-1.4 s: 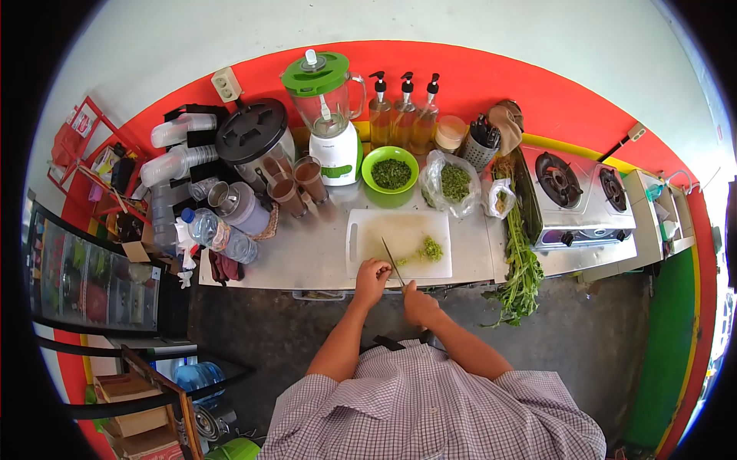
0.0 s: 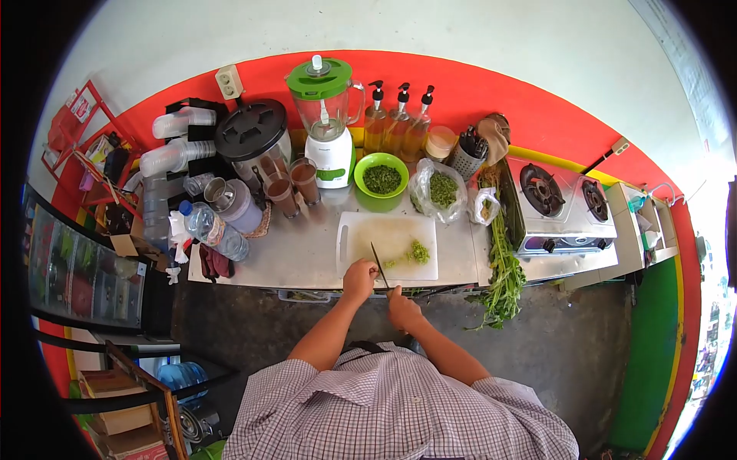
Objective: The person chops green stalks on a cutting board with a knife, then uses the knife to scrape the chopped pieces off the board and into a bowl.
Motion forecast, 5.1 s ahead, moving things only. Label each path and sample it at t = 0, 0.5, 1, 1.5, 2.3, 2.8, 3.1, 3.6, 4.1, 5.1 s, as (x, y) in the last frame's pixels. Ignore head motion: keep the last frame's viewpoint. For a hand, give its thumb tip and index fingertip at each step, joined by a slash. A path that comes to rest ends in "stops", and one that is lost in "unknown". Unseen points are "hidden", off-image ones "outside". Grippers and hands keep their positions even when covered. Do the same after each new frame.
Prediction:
kitchen knife with wooden handle: (383, 274) (397, 270) (410, 264) (397, 273) (396, 271) (394, 272) (393, 272) (394, 273) (389, 272) (385, 268)
small bunch of green stalks: (375, 271) (373, 274) (389, 262) (389, 264) (389, 267) (385, 265) hidden hidden hidden hidden
left hand: (375, 273)/(376, 271) (374, 274)/(375, 272) (387, 266)/(388, 264) (387, 263)/(388, 264) (388, 268)/(389, 266) (386, 268)/(385, 263) (384, 271)/(377, 253) (383, 271)/(350, 239) unknown
right hand: (391, 309)/(400, 295) (404, 303)/(416, 289) (412, 295)/(422, 286) (404, 308)/(411, 295) (403, 312)/(411, 290) (402, 313)/(406, 297) (402, 315)/(406, 296) (399, 309)/(405, 292) stops

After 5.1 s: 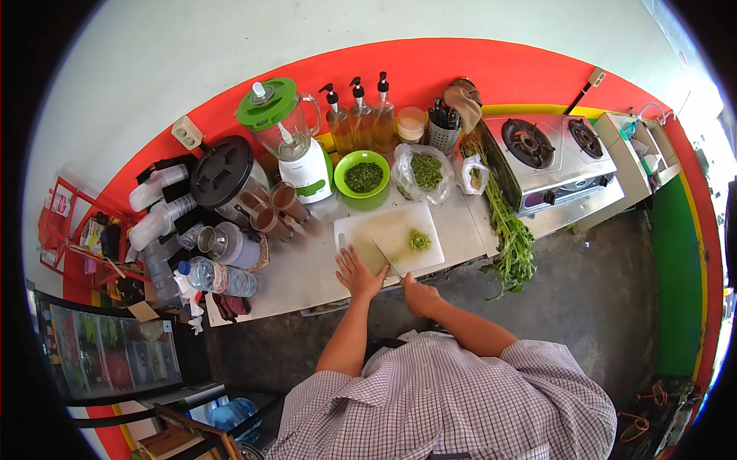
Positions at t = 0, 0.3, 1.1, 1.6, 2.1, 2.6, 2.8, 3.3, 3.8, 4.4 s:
kitchen knife with wooden handle: (389, 264) (392, 267) (387, 272) (378, 264) (377, 255) (394, 271) (401, 264) (397, 273) (432, 207) (399, 191)
white plastic cutting board: (388, 244) (388, 244) (388, 244) (388, 244) (388, 244) (388, 244) (385, 245) (377, 258) (388, 218) (353, 212)
pile of chopped green stalks: (419, 239) (419, 239) (419, 239) (419, 239) (419, 239) (419, 239) (419, 239) (411, 252) (419, 196) (368, 178)
right hand: (412, 299)/(413, 281) (411, 298)/(411, 282) (402, 304)/(409, 286) (397, 293)/(401, 279) (388, 282)/(395, 269) (405, 299)/(409, 284) (411, 297)/(418, 283) (402, 301)/(412, 290) (448, 233)/(451, 222) (429, 190)/(418, 180)

